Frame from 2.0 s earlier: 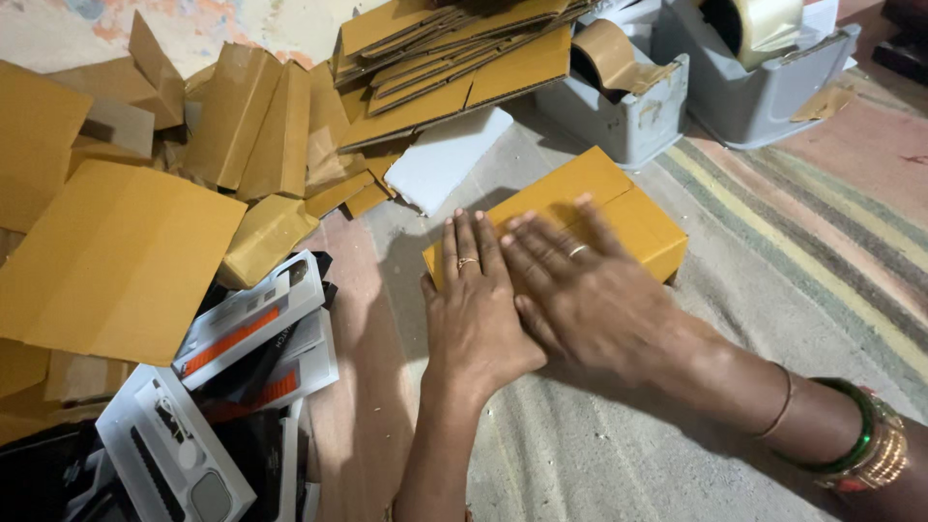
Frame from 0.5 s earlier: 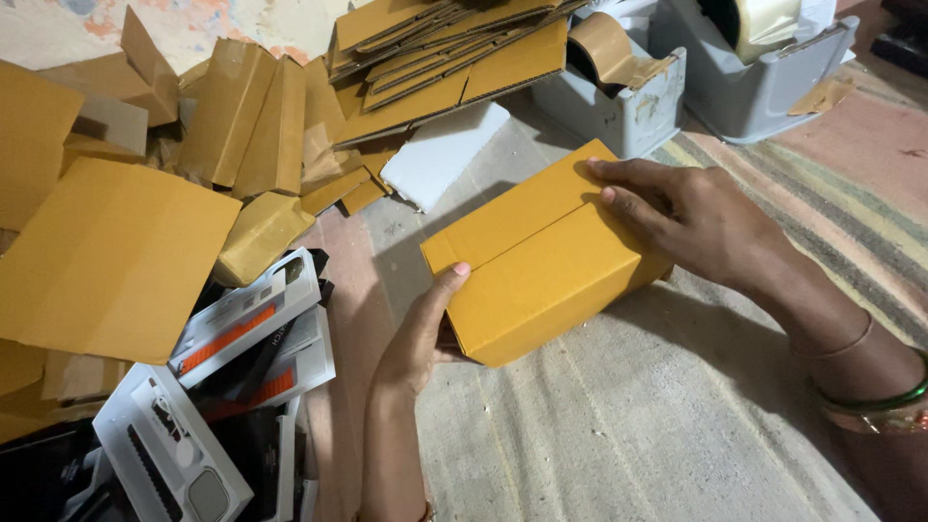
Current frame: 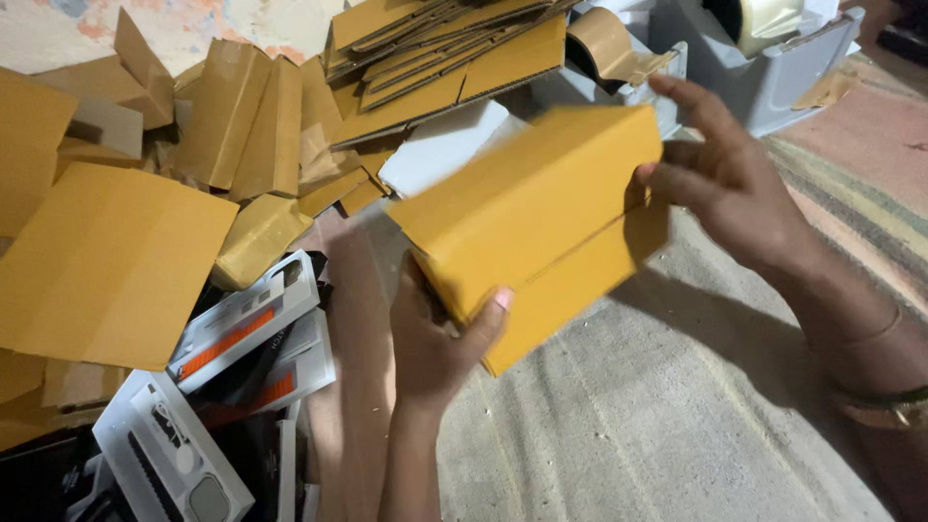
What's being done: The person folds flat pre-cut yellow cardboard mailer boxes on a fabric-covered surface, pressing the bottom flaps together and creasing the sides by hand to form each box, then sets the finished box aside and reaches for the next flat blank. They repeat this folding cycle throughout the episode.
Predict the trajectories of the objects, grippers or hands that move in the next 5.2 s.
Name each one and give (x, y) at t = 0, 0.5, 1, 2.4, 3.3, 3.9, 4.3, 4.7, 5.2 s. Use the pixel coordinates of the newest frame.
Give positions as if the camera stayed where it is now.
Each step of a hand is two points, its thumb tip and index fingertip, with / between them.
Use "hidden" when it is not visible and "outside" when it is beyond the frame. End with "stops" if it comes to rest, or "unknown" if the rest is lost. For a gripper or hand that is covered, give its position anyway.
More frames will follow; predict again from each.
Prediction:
yellow cardboard mailer box: (529, 232) (568, 250) (566, 265) (565, 270) (560, 274) stops
left hand: (500, 296)/(476, 259) (528, 361)/(554, 311) (608, 398)/(572, 335) (509, 325)/(471, 308) (454, 282)/(449, 274) (453, 283)/(451, 280) (442, 285)/(438, 275) (442, 286)/(434, 279) (485, 302)/(429, 268)
right hand: (645, 163)/(642, 98) (692, 109)/(663, 155) (654, 160)/(627, 204) (625, 185)/(621, 165) (615, 204)/(601, 172) (613, 205)/(599, 172) (615, 205)/(599, 173) (614, 206)/(599, 174) (617, 206)/(600, 167)

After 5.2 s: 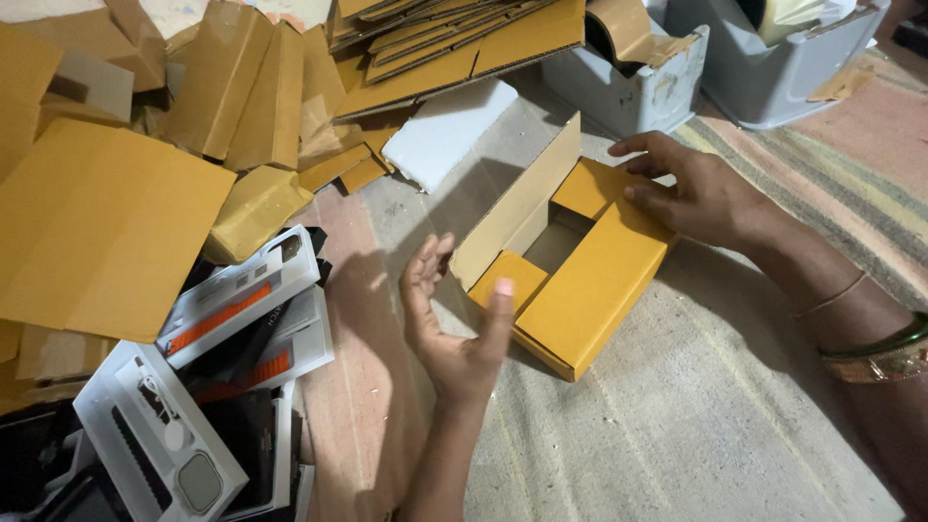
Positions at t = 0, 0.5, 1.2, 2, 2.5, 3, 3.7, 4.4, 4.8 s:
yellow cardboard mailer box: (571, 258) (585, 260) (583, 267) (587, 266) (565, 232) (563, 243) stops
left hand: (499, 281)/(442, 243) (555, 318)/(517, 288) (559, 303)/(517, 298) (549, 322)/(512, 270) (491, 285)/(478, 260) (473, 297)/(477, 273) (486, 290)/(470, 258) (498, 284)/(441, 233) (488, 287)/(440, 231)
right hand: (632, 190)/(616, 149) (633, 191)/(608, 135) (614, 178)/(625, 174) (628, 187)/(640, 187) (637, 170)/(614, 113) (617, 176)/(600, 142) (638, 147)/(607, 139) (623, 153)/(602, 137) (633, 148)/(598, 141)

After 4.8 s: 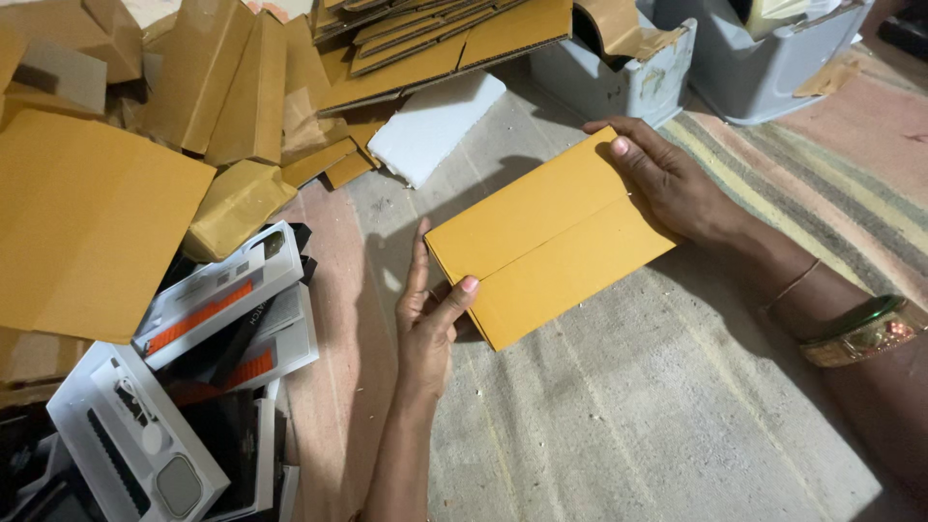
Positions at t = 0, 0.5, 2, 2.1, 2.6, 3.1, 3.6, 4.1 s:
left hand: (474, 283)/(425, 227) (550, 297)/(439, 214) (487, 269)/(405, 227) (483, 273)/(458, 238) (488, 262)/(456, 236) (489, 258)/(473, 239) (485, 252)/(475, 233) (490, 256)/(464, 237)
right hand: (618, 143)/(585, 136) (621, 136)/(591, 127) (613, 145)/(584, 130) (612, 145)/(584, 131) (616, 138)/(589, 126) (512, 280)/(501, 188) (512, 266)/(518, 166) (582, 172)/(598, 104)

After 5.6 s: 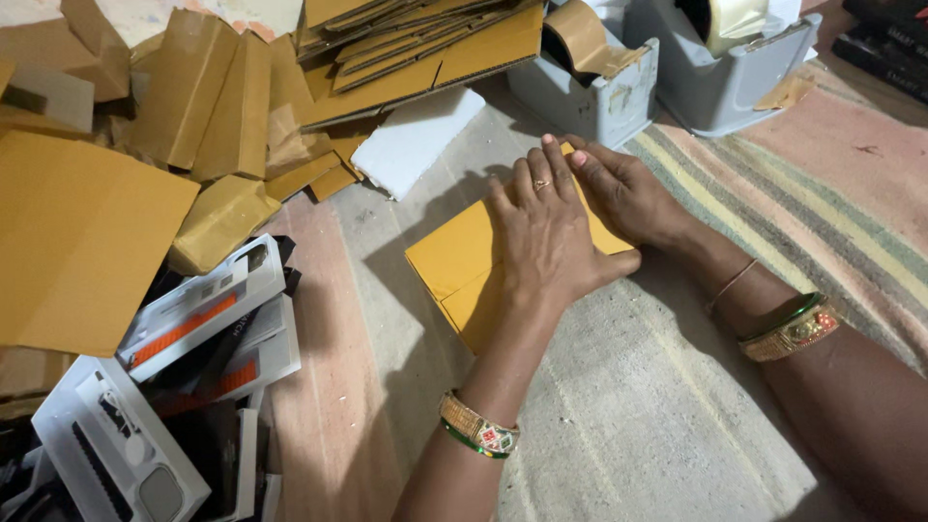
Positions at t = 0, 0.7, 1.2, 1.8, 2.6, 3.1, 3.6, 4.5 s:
yellow cardboard mailer box: (522, 249) (520, 246) (517, 248) (539, 259) (528, 222) (525, 229) (522, 236) (525, 241)
left hand: (632, 262)/(549, 141) (547, 318)/(438, 221) (467, 289)/(446, 255) (498, 313)/(504, 303) (538, 342)/(482, 239) (616, 267)/(548, 139) (601, 273)/(527, 152) (467, 266)/(429, 232)
right hand: (569, 150)/(551, 134) (572, 158)/(548, 152) (572, 157)/(546, 143) (603, 153)/(573, 169) (578, 157)/(565, 131) (578, 156)/(566, 128) (564, 166)/(556, 137) (578, 162)/(559, 133)

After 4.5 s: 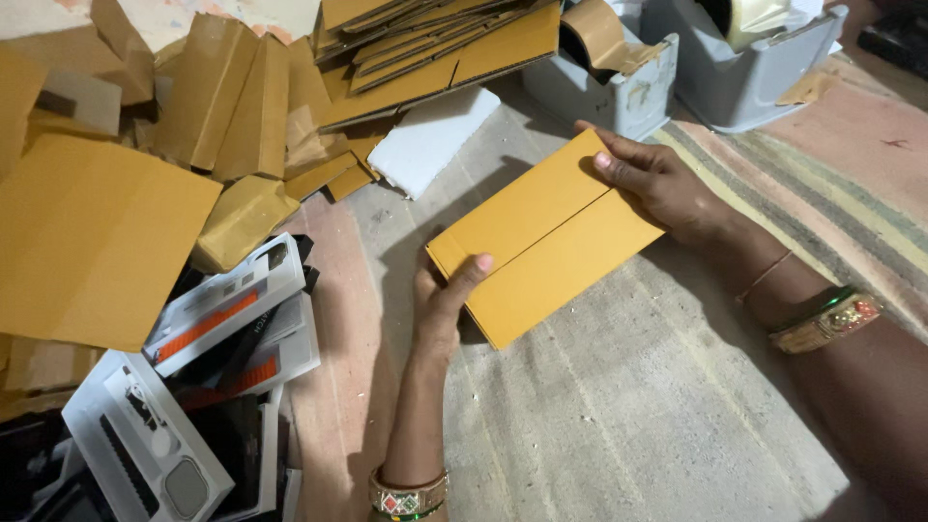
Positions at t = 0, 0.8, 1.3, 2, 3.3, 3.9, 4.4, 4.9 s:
left hand: (486, 263)/(446, 230) (494, 282)/(474, 238) (494, 278)/(469, 233) (491, 280)/(460, 233) (653, 280)/(589, 137) (620, 280)/(533, 158) (557, 308)/(460, 208) (487, 268)/(473, 244)
right hand: (598, 158)/(578, 129) (599, 155)/(589, 124) (538, 201)/(543, 134) (533, 216)/(537, 137) (603, 140)/(577, 128) (596, 145)/(574, 138) (593, 148)/(574, 141) (596, 150)/(582, 134)

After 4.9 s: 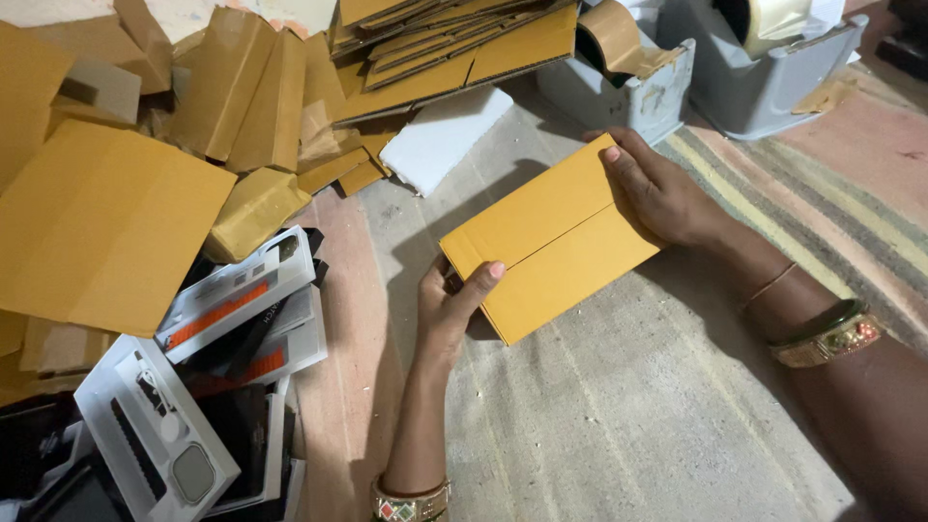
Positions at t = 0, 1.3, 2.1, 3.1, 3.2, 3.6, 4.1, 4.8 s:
yellow cardboard mailer box: (554, 238) (384, 136) hidden hidden hidden hidden hidden hidden
yellow cardboard mailer box blank: (460, 71) (460, 71) (460, 71) (521, 180) (517, 175) (525, 169) (603, 195) (605, 195)
left hand: (497, 267)/(483, 243) (279, 187)/(289, 173) (462, 71)/(463, 103) (510, 249)/(504, 249) (438, 235)/(400, 226) (435, 242)/(408, 222) (466, 260)/(448, 214) (436, 245)/(440, 184)
right hand: (610, 153)/(595, 137) (649, 109)/(625, 116) (606, 168)/(604, 160) (647, 142)/(636, 123) (648, 136)/(636, 115) (705, 84)/(653, 86) (662, 117)/(630, 102) (651, 133)/(640, 99)

